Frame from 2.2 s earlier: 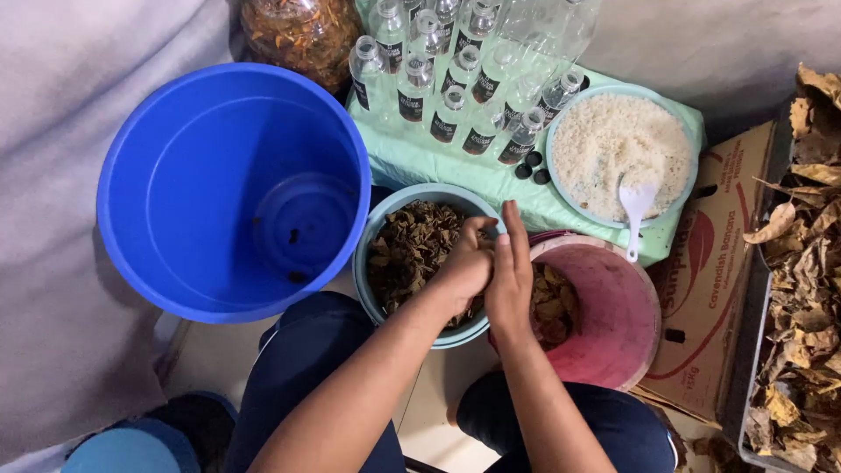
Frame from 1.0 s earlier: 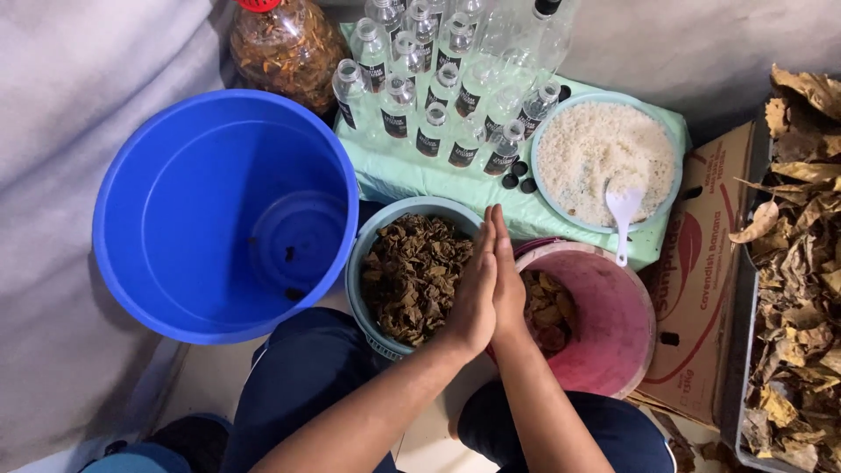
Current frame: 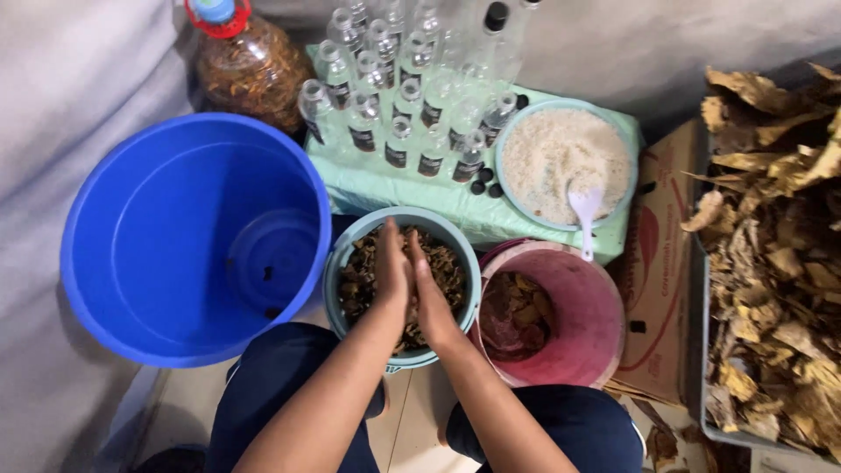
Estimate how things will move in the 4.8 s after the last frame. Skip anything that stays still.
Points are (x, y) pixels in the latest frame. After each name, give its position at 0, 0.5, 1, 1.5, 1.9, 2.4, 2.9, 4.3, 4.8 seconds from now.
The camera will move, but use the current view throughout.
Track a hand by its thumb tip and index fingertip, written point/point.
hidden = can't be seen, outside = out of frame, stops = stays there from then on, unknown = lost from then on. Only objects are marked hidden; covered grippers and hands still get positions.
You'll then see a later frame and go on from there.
handful of dried leaves: hidden hidden outside outside outside (546, 299) (427, 270) hidden hidden
left hand: (392, 222)/(389, 215) (447, 260)/(453, 262) (602, 316)/(611, 319) (731, 375)/(738, 382) (731, 357)/(730, 364) (530, 246)/(557, 270) (415, 227)/(436, 242) (440, 270)/(437, 247) (402, 230)/(399, 214)
right hand: (416, 243)/(414, 233) (528, 282)/(534, 264) outside outside outside (547, 306)/(548, 284) (430, 289)/(421, 264) (488, 260)/(482, 227) (448, 285)/(434, 252)

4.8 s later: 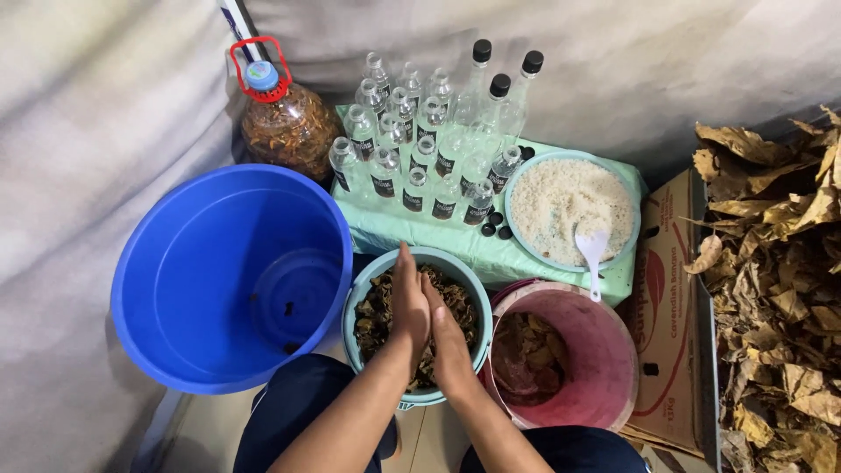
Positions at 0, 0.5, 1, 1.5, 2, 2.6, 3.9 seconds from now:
handful of dried leaves: hidden hidden hidden (435, 306) (431, 328) hidden hidden
left hand: (402, 255)/(400, 243) (433, 272)/(430, 245) (456, 304)/(472, 312) (421, 285)/(423, 284) (417, 287)/(428, 287) (473, 309)/(472, 309) (551, 290)/(560, 316)
right hand: (442, 304)/(431, 277) (460, 299)/(450, 276) (464, 290)/(481, 249) (447, 312)/(444, 285) (437, 326)/(429, 317) (647, 328)/(646, 298) outside

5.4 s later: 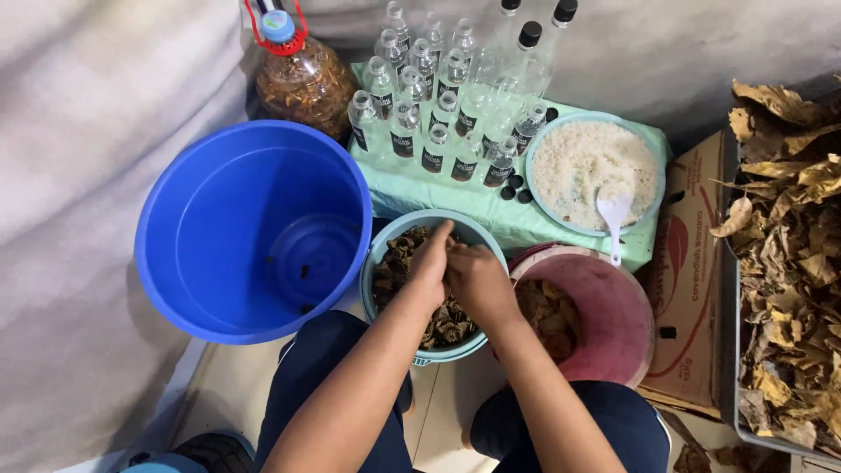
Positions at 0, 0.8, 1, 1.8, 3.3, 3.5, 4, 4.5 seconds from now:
left hand: (446, 219)/(453, 243) (431, 250)/(424, 226) (428, 247)/(425, 228) (423, 234)/(434, 229) (417, 232)/(436, 234) (411, 230)/(427, 229) (428, 222)/(436, 215) (466, 229)/(486, 226)
right hand: (451, 264)/(440, 261) (453, 248)/(455, 230) (469, 242)/(464, 225) (452, 249)/(446, 225) (440, 257)/(426, 232) (444, 258)/(433, 221) (453, 249)/(448, 224) (473, 228)/(463, 203)

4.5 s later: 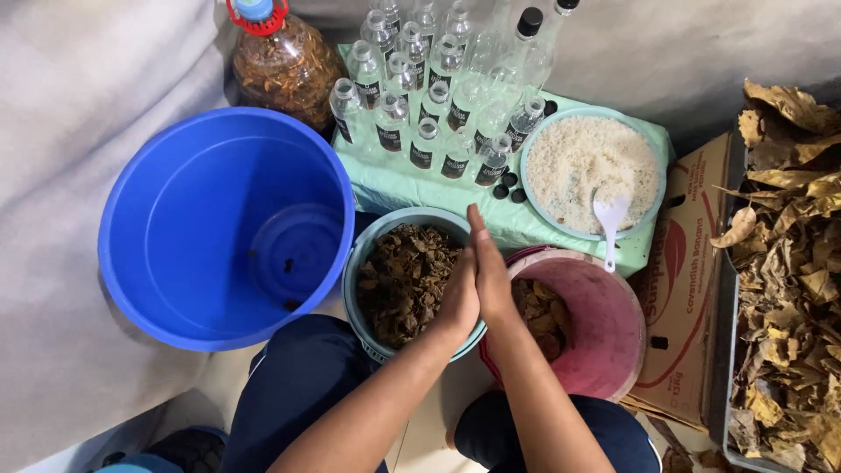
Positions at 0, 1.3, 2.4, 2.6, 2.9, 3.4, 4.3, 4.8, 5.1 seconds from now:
handful of dried leaves: hidden hidden outside outside (747, 375) (621, 341) (647, 353) stops
left hand: (474, 235)/(493, 231) (427, 268)/(406, 267) (657, 338)/(648, 337) (706, 359)/(692, 355) (775, 338)/(723, 331) (633, 285)/(625, 336) (646, 334)/(650, 365) (642, 332)/(646, 362) (640, 333)/(643, 362)
right hand: (481, 234)/(470, 206) (456, 296)/(471, 271) outside outside (759, 378)/(772, 360) outside outside outside outside

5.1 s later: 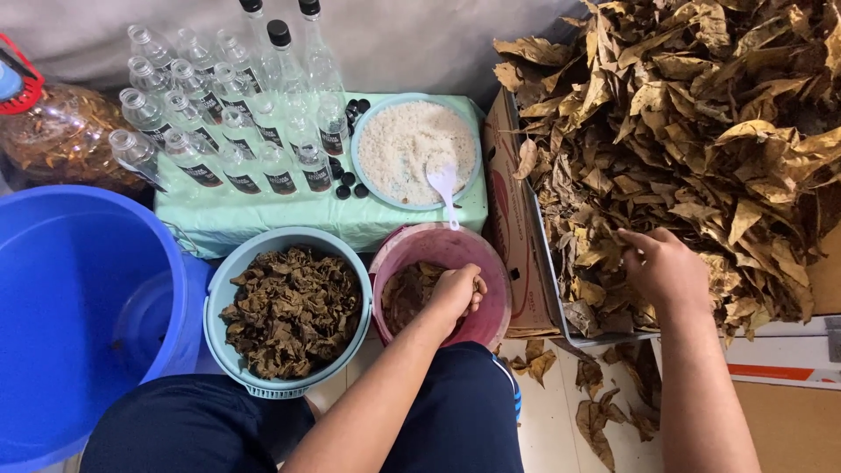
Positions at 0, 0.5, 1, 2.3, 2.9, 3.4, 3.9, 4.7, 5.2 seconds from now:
handful of dried leaves: (478, 285) (474, 284) (473, 284) (268, 299) (303, 269) hidden hidden hidden hidden
left hand: (473, 269)/(481, 292) (468, 268)/(478, 292) (468, 270)/(477, 292) (209, 242)/(249, 256) (302, 269)/(289, 224) (274, 246)/(277, 231) (291, 255)/(296, 243) (233, 258)/(254, 245) (238, 250)/(255, 234)
right hand: (629, 252)/(625, 231) (611, 276)/(607, 241) (616, 250)/(619, 233) (264, 301)/(251, 293) (316, 254)/(297, 249) (288, 282)/(289, 263) (295, 259)/(295, 230) (262, 274)/(251, 240) (271, 273)/(267, 251)

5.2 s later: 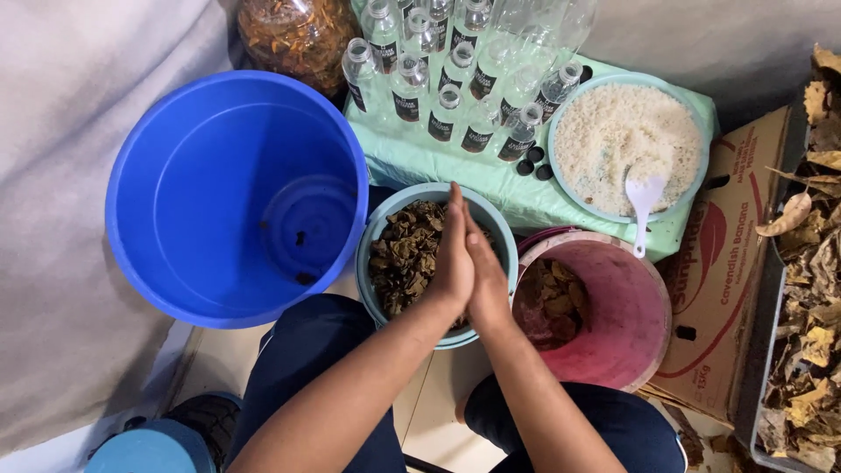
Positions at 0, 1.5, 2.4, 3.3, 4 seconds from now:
left hand: (456, 201)/(462, 184) (477, 211)/(489, 213) (467, 234)/(468, 232) (606, 316)/(615, 319) (726, 349)/(699, 327)
right hand: (475, 239)/(467, 208) (481, 239)/(471, 226) (481, 263)/(480, 233) outside outside

